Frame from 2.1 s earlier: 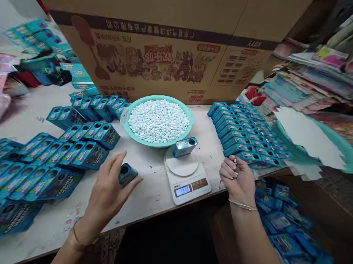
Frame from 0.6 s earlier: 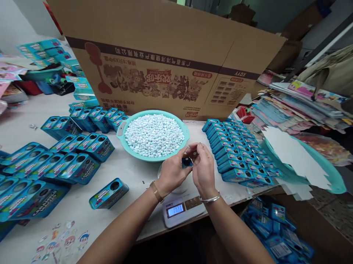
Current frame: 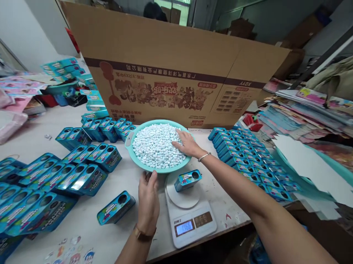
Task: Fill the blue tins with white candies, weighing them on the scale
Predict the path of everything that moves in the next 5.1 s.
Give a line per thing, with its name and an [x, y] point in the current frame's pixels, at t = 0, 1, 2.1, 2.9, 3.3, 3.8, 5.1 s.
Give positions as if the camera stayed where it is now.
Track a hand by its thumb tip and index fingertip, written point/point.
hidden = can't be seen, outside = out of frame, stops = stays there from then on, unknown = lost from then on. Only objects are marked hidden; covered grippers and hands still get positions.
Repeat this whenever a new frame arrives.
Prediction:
handful of white candies: hidden [184, 133] [218, 158] [209, 158] [237, 168] [249, 208] [227, 186]
right hand: [172, 142]/[174, 130] [185, 122]/[182, 124] [217, 145]/[217, 148] [211, 144]/[207, 151] [235, 155]/[236, 161] [246, 192]/[247, 198] [230, 172]/[233, 177]

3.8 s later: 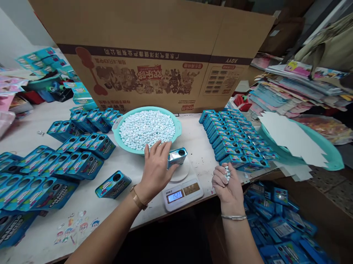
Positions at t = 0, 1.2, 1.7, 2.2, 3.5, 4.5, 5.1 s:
blue candy tin: [176, 157] [178, 157] [193, 133] [193, 118] stops
blue candy tin: [113, 185] [113, 185] [113, 185] [113, 185] [113, 185] [181, 155] [182, 153]
handful of white candies: [227, 174] [209, 159] [223, 184] [227, 190] [221, 172] [194, 139] [195, 136]
left hand: [175, 162]/[172, 143] [181, 150]/[182, 150] [196, 131]/[200, 118] [198, 116]/[195, 96] [171, 160]/[153, 132] [186, 157]/[183, 138] [186, 156]/[187, 148]
right hand: [225, 162]/[227, 167] [213, 147]/[215, 150] [223, 173]/[226, 173] [226, 182]/[229, 182] [224, 160]/[221, 161] [198, 123]/[194, 130] [195, 126]/[194, 131]

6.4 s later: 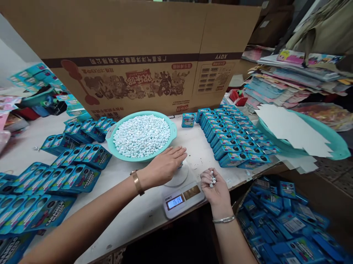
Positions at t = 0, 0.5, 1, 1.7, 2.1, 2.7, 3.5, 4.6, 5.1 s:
handful of white candies: [212, 179] [212, 178] [212, 179] [189, 168] [185, 165] [194, 164] [211, 154] [190, 148] [194, 148]
left hand: [177, 163]/[188, 155] [165, 170]/[172, 156] [172, 169]/[156, 148] [176, 169]/[184, 148] [171, 165]/[189, 152] [181, 165]/[183, 150] [138, 184]/[121, 170] [174, 157]/[178, 152] [186, 153]/[192, 152]
right hand: [209, 169]/[214, 171] [209, 169]/[213, 171] [209, 168]/[213, 170] [192, 157]/[192, 158] [186, 151]/[186, 156] [195, 152]/[197, 155] [210, 142]/[211, 145] [193, 136]/[192, 138] [197, 132]/[195, 138]

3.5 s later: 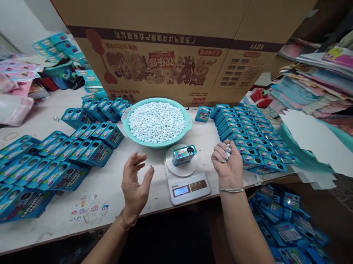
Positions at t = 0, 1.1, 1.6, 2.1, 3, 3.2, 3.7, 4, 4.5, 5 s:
handful of white candies: [227, 152] [206, 143] [210, 143] [215, 143] [213, 142] [212, 141] [208, 141] [211, 142] [216, 144] [215, 145]
left hand: [152, 168]/[137, 151] [193, 148]/[198, 144] [203, 147]/[209, 147] [209, 148]/[212, 149] [192, 148]/[195, 149] [196, 145]/[197, 149] [202, 148]/[203, 152] [204, 148]/[206, 152] [211, 149]/[213, 152] [211, 150]/[214, 153]
right hand: [228, 140]/[230, 143] [212, 130]/[213, 132] [216, 127]/[214, 133] [223, 126]/[218, 133] [217, 130]/[219, 133] [217, 129]/[218, 133] [212, 129]/[209, 134] [218, 127]/[213, 134] [219, 132]/[222, 134] [216, 133]/[219, 135]

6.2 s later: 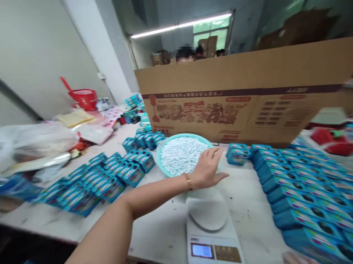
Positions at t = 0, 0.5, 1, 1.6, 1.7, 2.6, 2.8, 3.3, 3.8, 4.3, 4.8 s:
blue candy tin: [146, 161] [144, 160] [155, 188] [208, 196] [203, 196] [207, 185] [211, 191] [211, 192] [212, 191] [205, 197] [205, 197]
handful of white candies: hidden hidden hidden outside outside [269, 217] [267, 208] [234, 182] [227, 178] [295, 227] outside
left hand: [224, 172]/[220, 148] [150, 164]/[141, 150] [156, 195]/[157, 179] [210, 208]/[216, 192] [204, 211]/[210, 194] [211, 190]/[211, 173] [215, 195]/[215, 185] [220, 200]/[218, 178] [216, 197]/[222, 186] [183, 201]/[180, 182] [166, 218]/[167, 204]

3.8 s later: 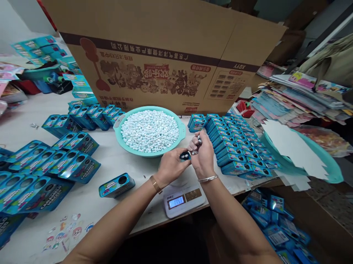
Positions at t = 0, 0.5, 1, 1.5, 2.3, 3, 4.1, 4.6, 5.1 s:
blue candy tin: [184, 156] [179, 163] [179, 163] [181, 163] [184, 161] [179, 163] [199, 166] [199, 166] [204, 140]
handful of white candies: [198, 142] [236, 163] [239, 186] [233, 184] [203, 191] [224, 188] [205, 171] [205, 170] [221, 183]
left hand: [188, 160]/[191, 151] [161, 172]/[156, 156] [145, 193]/[144, 180] [172, 165]/[176, 159] [201, 180]/[201, 174] [178, 173]/[166, 156] [199, 171]/[204, 155] [198, 172]/[204, 154] [206, 144]/[203, 134]
right hand: [201, 127]/[198, 135] [231, 157]/[238, 162] [236, 179]/[240, 183] [231, 177]/[233, 180] [202, 179]/[207, 182] [227, 180]/[230, 181] [209, 160]/[210, 164] [208, 159]/[209, 163] [223, 172]/[225, 176]

